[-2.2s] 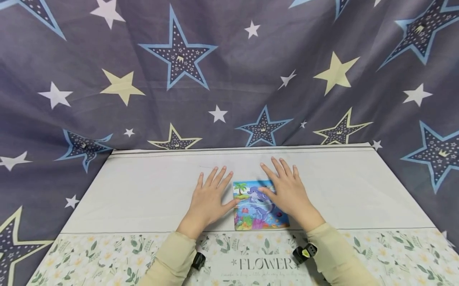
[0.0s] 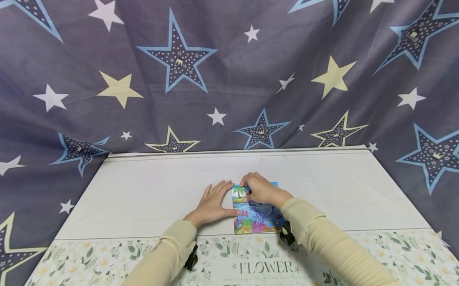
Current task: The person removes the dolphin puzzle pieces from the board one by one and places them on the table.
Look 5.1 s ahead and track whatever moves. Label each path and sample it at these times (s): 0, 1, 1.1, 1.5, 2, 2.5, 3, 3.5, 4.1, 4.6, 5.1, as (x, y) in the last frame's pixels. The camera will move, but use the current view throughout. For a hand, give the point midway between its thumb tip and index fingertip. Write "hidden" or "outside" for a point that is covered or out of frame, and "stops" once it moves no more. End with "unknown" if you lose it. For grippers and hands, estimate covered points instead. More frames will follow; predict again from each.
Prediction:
palm tree puzzle piece: (240, 191) (241, 192) (241, 192) (240, 192) (242, 191) (246, 188) (268, 180) (285, 174) (292, 171) stops
right hand: (236, 193) (234, 194) (234, 194) (233, 194) (234, 190) (240, 183) (261, 173) (278, 166) (285, 167) (285, 168) (275, 169)

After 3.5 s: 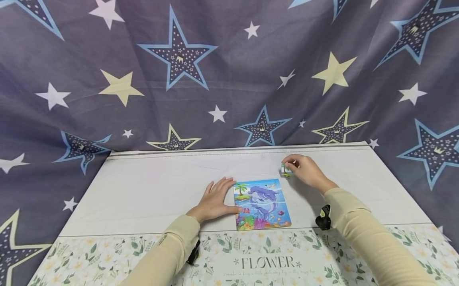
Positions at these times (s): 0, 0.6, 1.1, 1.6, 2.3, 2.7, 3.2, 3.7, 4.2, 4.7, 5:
right hand: (279, 163) (285, 164) (286, 165) (276, 166) (256, 179) (250, 189) (249, 190) (249, 190) (248, 186) (250, 183) (252, 181)

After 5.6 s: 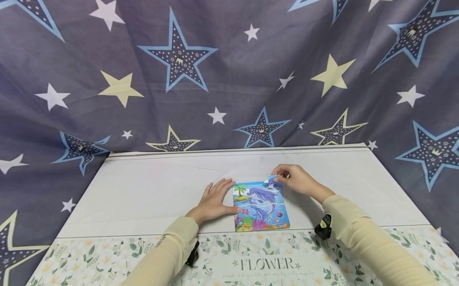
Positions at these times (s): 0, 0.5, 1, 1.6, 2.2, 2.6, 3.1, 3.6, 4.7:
dolphin head puzzle piece: (273, 183) (288, 179) (301, 176) (309, 171) stops
right hand: (268, 178) (283, 175) (294, 172) (302, 168) (301, 166) (299, 167) (287, 168) (272, 179) (262, 191)

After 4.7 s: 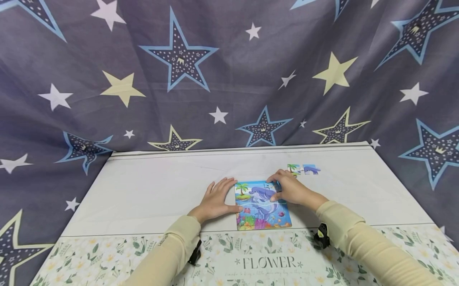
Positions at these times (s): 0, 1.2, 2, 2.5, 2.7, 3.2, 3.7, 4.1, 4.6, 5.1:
sky and dolphin fin corner puzzle piece: (272, 187) (274, 187) (301, 182) (318, 178) (322, 175) (329, 171) stops
right hand: (263, 190) (268, 181) (295, 176) (311, 170) (315, 169) (321, 164) (322, 162) (323, 163) (322, 163) (312, 163)

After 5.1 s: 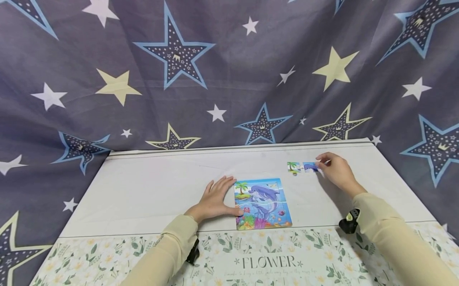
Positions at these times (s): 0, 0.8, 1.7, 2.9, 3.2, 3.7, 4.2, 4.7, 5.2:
blue water edge puzzle piece: (245, 203) (245, 203) (245, 203) (246, 199) (246, 199) (250, 198) (260, 195) (277, 191) (291, 182)
right hand: (312, 161) (268, 184) (243, 198) (245, 195) (245, 195) (249, 193) (260, 190) (275, 185) (290, 177)

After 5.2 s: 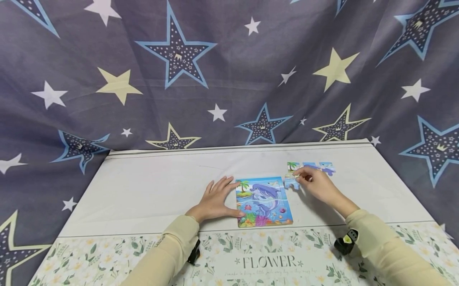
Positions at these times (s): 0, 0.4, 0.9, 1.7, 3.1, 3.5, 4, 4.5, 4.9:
right hand: (290, 176) (295, 176) (297, 175) (281, 180) (255, 196) stops

